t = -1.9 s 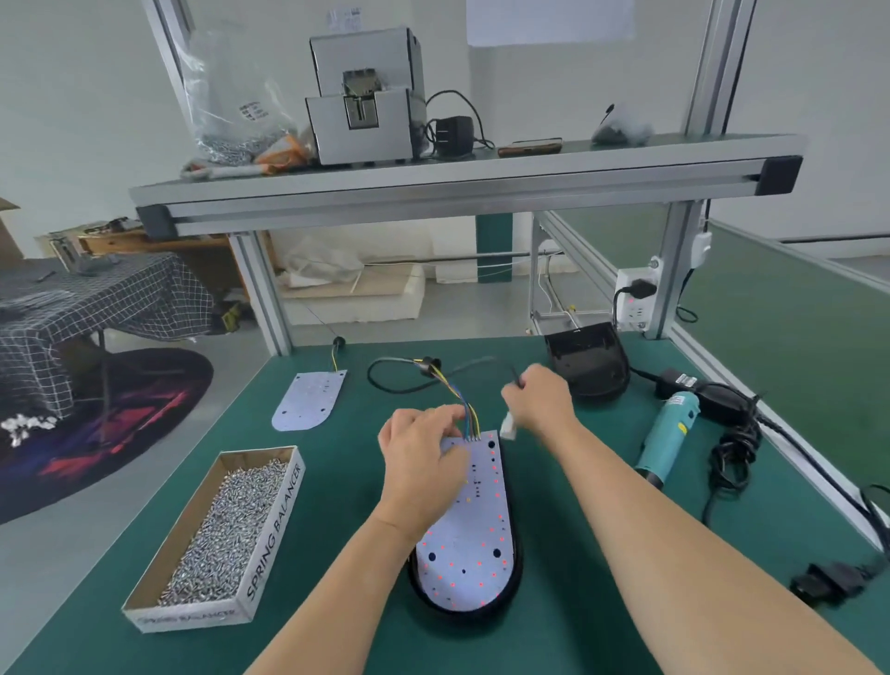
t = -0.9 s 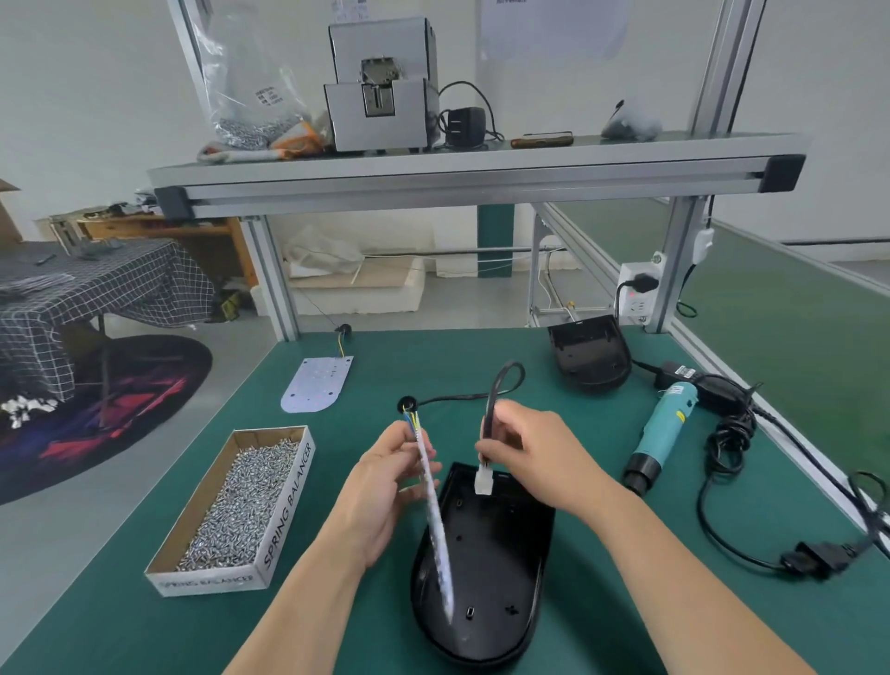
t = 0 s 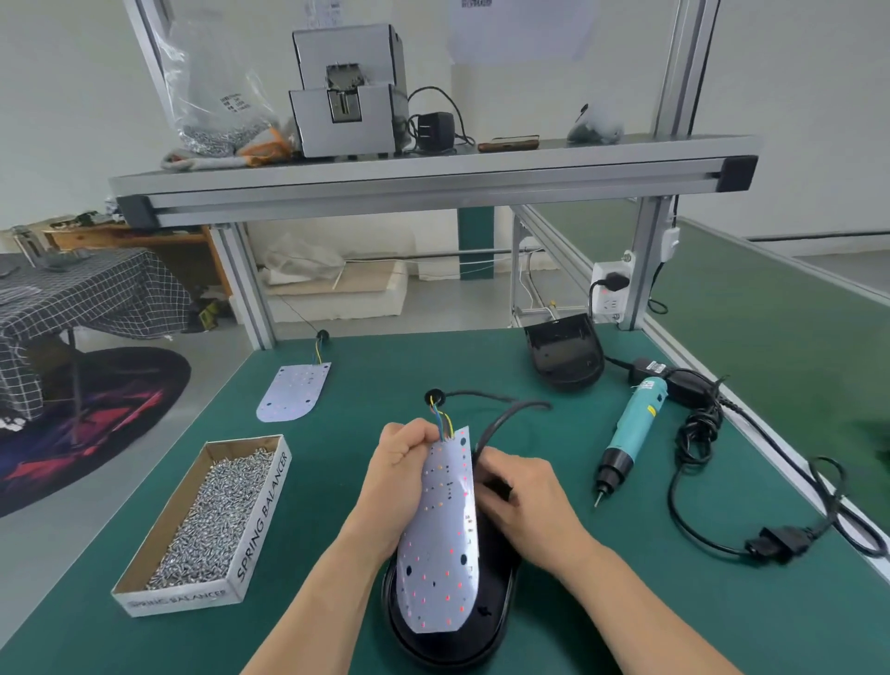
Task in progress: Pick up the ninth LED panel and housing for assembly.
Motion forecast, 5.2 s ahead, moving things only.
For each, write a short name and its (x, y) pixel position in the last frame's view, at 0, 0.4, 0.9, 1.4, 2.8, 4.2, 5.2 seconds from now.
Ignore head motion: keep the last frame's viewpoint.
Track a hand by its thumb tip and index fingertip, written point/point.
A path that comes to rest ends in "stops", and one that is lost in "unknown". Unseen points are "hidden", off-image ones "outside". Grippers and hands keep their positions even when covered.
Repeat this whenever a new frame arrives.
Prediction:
white LED panel with cable: (439, 534) (460, 547) (478, 546) (466, 516) (370, 452) (406, 498) (403, 501)
black plastic lamp housing: (470, 578) (475, 576) (457, 567) (424, 525) (348, 432) (311, 447) (332, 461)
left hand: (421, 448)/(445, 455) (434, 436)/(416, 445) (447, 514)/(440, 481) (424, 482)/(439, 460) (324, 418)/(357, 389) (371, 456)/(378, 434) (371, 451)/(372, 445)
right hand: (465, 481)/(478, 486) (473, 482)/(474, 480) (482, 483)/(479, 491) (486, 441)/(472, 440) (441, 381)/(396, 387) (440, 416)/(430, 405) (440, 402)/(436, 406)

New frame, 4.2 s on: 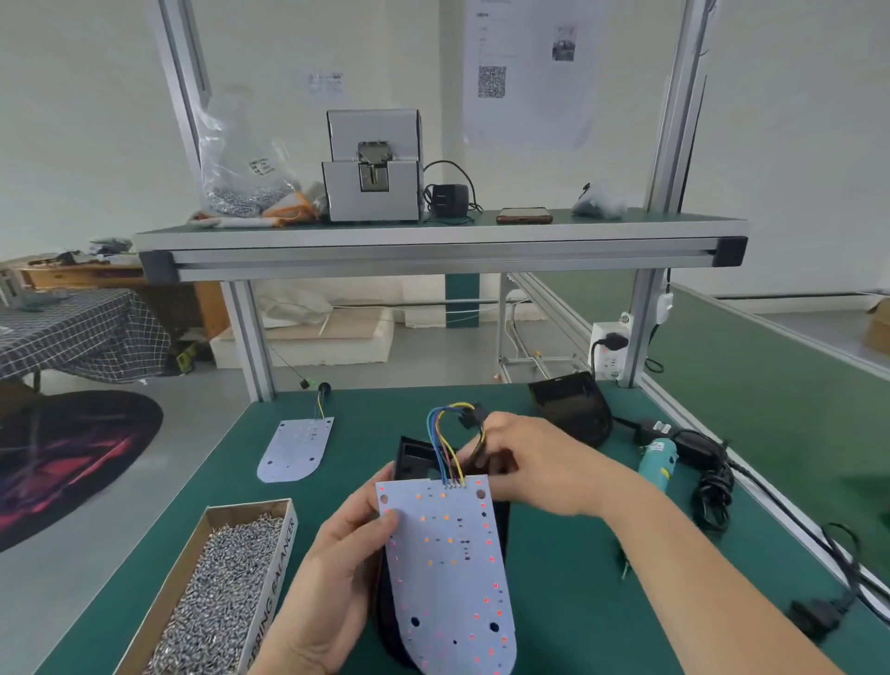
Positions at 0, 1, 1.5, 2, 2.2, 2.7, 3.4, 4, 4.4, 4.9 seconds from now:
white LED panel with cable: (446, 578) (445, 581) (456, 607) (458, 608) (462, 607) (469, 597) (450, 555) (471, 558) (456, 565) (482, 565)
black plastic lamp housing: (438, 550) (443, 560) (445, 571) (453, 569) (458, 568) (464, 560) (459, 561) (447, 570) (455, 571) (479, 566)
left hand: (409, 529)/(414, 505) (410, 525)/(410, 517) (434, 535)/(444, 538) (437, 534)/(444, 541) (442, 539)/(449, 545) (457, 532)/(463, 532) (423, 500)/(403, 442) (416, 505)/(424, 477) (422, 495)/(432, 488) (459, 521)/(454, 480)
right hand: (471, 483)/(459, 471) (472, 469)/(470, 474) (469, 484)/(475, 475) (467, 493)/(472, 483) (470, 484)/(483, 483) (476, 488)/(462, 484) (486, 483)/(496, 493) (487, 478)/(493, 491) (479, 482)/(489, 500) (530, 473)/(521, 425)

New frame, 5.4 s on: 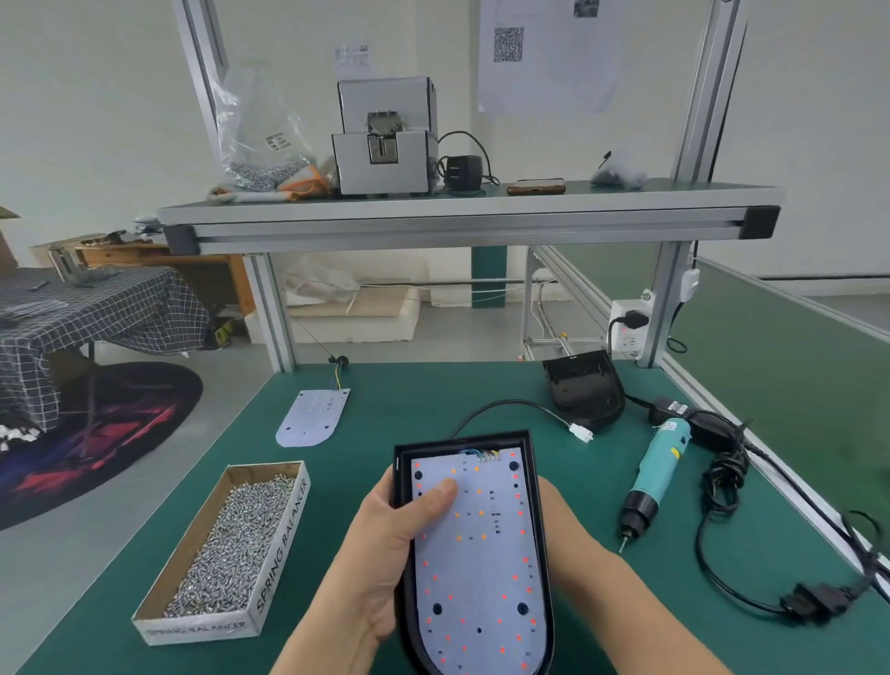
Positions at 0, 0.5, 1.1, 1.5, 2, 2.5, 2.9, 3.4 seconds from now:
white LED panel with cable: (476, 561) (461, 544) (444, 543) hidden hidden hidden hidden hidden
black plastic lamp housing: (473, 557) (462, 549) (446, 529) (454, 597) (442, 594) (448, 604) (441, 598) (450, 558)
left hand: (459, 494)/(455, 474) (441, 473)/(446, 449) (404, 517)/(452, 468) (356, 591)/(442, 554) (323, 587)/(403, 537) (409, 526)/(417, 529) (417, 517)/(429, 522) (429, 507)/(428, 509)
right hand: (501, 478)/(487, 478) (492, 474)/(483, 461) (467, 541)/(464, 499) (471, 532)/(440, 505) (426, 517)/(448, 524) (419, 503)/(433, 528) (413, 495)/(429, 520) (453, 462)/(466, 484)

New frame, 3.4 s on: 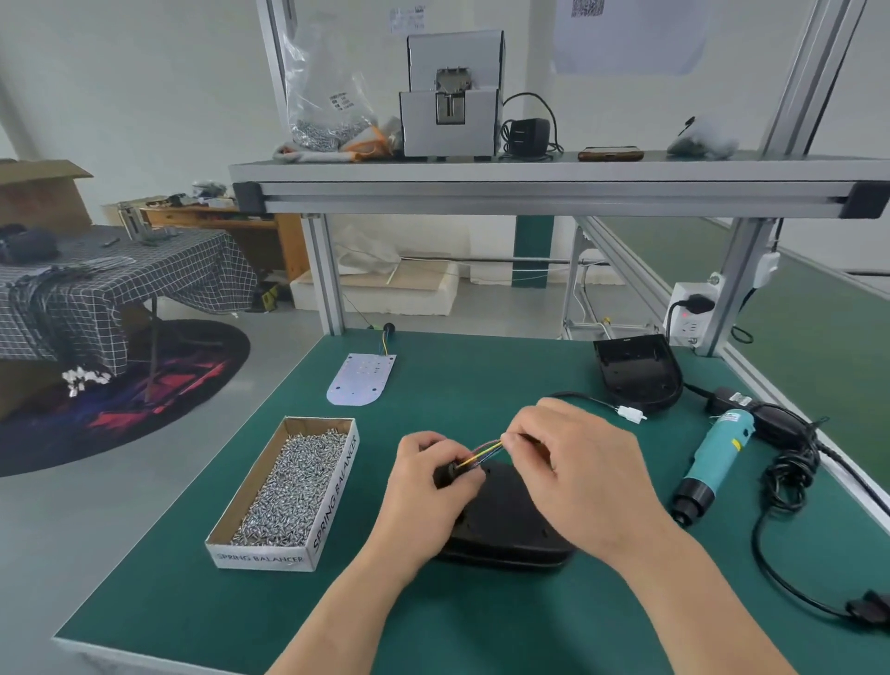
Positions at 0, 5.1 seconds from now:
left hand: (478, 472)/(478, 473) (521, 451)/(536, 455)
right hand: (511, 429)/(523, 452) (532, 474)/(537, 405)

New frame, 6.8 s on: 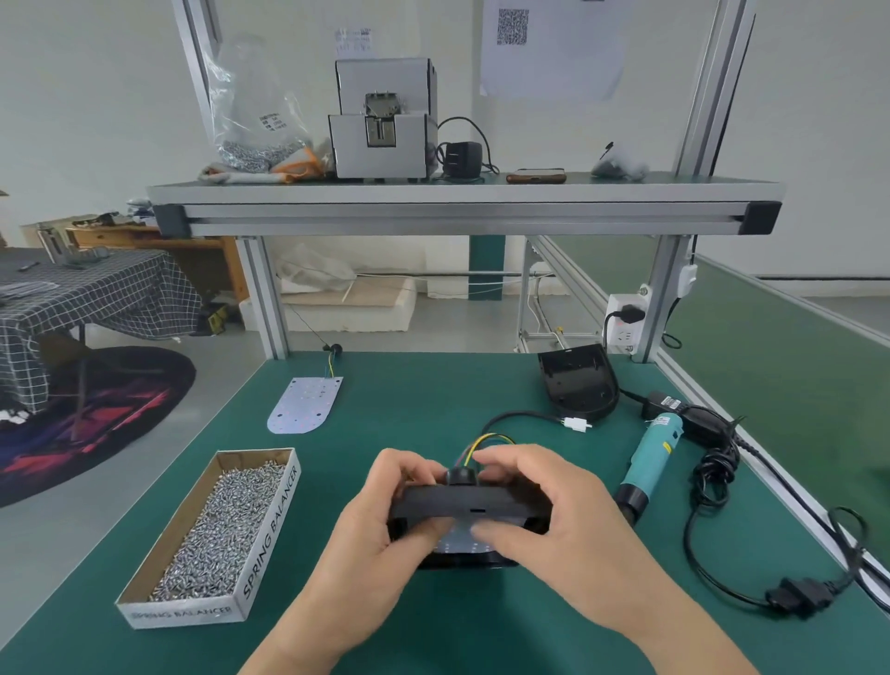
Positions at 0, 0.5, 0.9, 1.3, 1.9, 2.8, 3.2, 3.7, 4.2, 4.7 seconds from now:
white LED panel with cable: (460, 537) (459, 555) (463, 542) (467, 498) (467, 517) (459, 521) (461, 519) (459, 525) (458, 522) (466, 517)
black plastic lamp housing: (467, 518) (460, 534) (464, 519) (467, 498) (469, 515) stops
left hand: (448, 516)/(439, 483) (432, 538)/(454, 499) (435, 520)/(461, 483) (434, 439)/(425, 442) (453, 462)/(440, 459) (448, 467)/(427, 459) (448, 471)/(426, 460) (448, 473)/(427, 460) (450, 472)/(428, 459) (442, 445)/(410, 442)
right hand: (480, 528)/(474, 463) (481, 539)/(453, 481) (482, 512)/(459, 462) (500, 493)/(520, 425) (509, 514)/(495, 468) (497, 547)/(485, 540) (494, 538)/(478, 530) (479, 477)/(476, 467) (477, 496)/(480, 487) (475, 556)/(465, 521)

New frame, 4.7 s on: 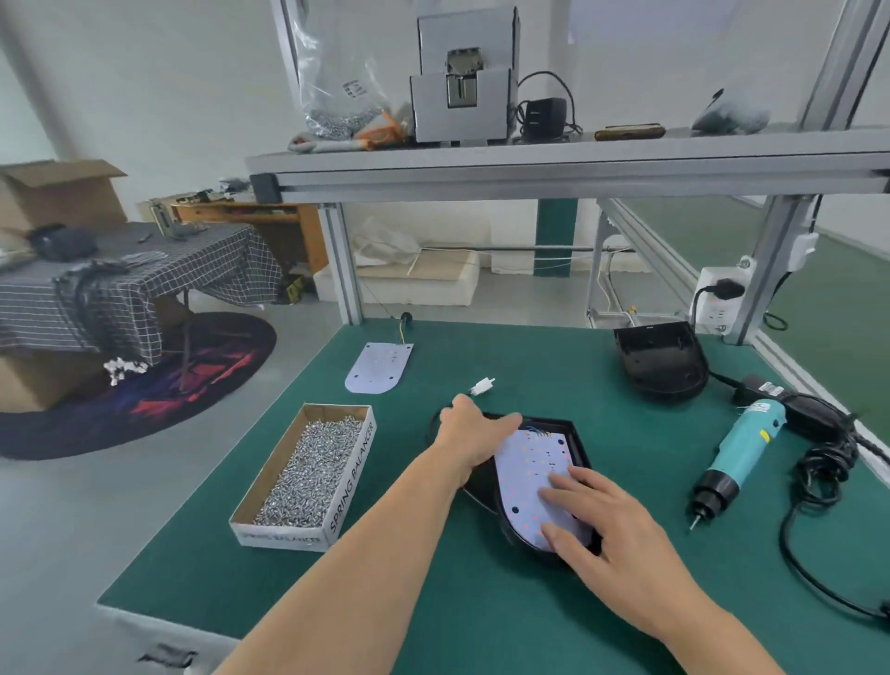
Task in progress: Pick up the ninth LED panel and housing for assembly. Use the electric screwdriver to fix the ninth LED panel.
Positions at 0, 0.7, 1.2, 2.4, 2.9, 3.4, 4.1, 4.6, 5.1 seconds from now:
teal electric screwdriver: (738, 457) (738, 457) (738, 457) (738, 457) (738, 457) (738, 457) (738, 457) (729, 458) (706, 409)
pinch of small silver screws: hidden hidden (325, 442) (399, 423) (530, 436) (546, 468) hidden hidden hidden
left hand: (512, 414)/(479, 409) (323, 467)/(334, 462) (315, 452)/(323, 452) (413, 406)/(416, 396) (541, 422)/(544, 418) (567, 443)/(585, 449) (552, 449)/(560, 461) (553, 474)/(564, 467) (567, 470)/(577, 467)
right hand: (545, 523)/(534, 489) (550, 522)/(537, 494) (548, 523)/(536, 494) (550, 520)/(536, 495) (550, 516)/(536, 491) (558, 514)/(534, 499) (563, 515)/(541, 512) (713, 437)/(788, 427) (694, 353)/(693, 363)

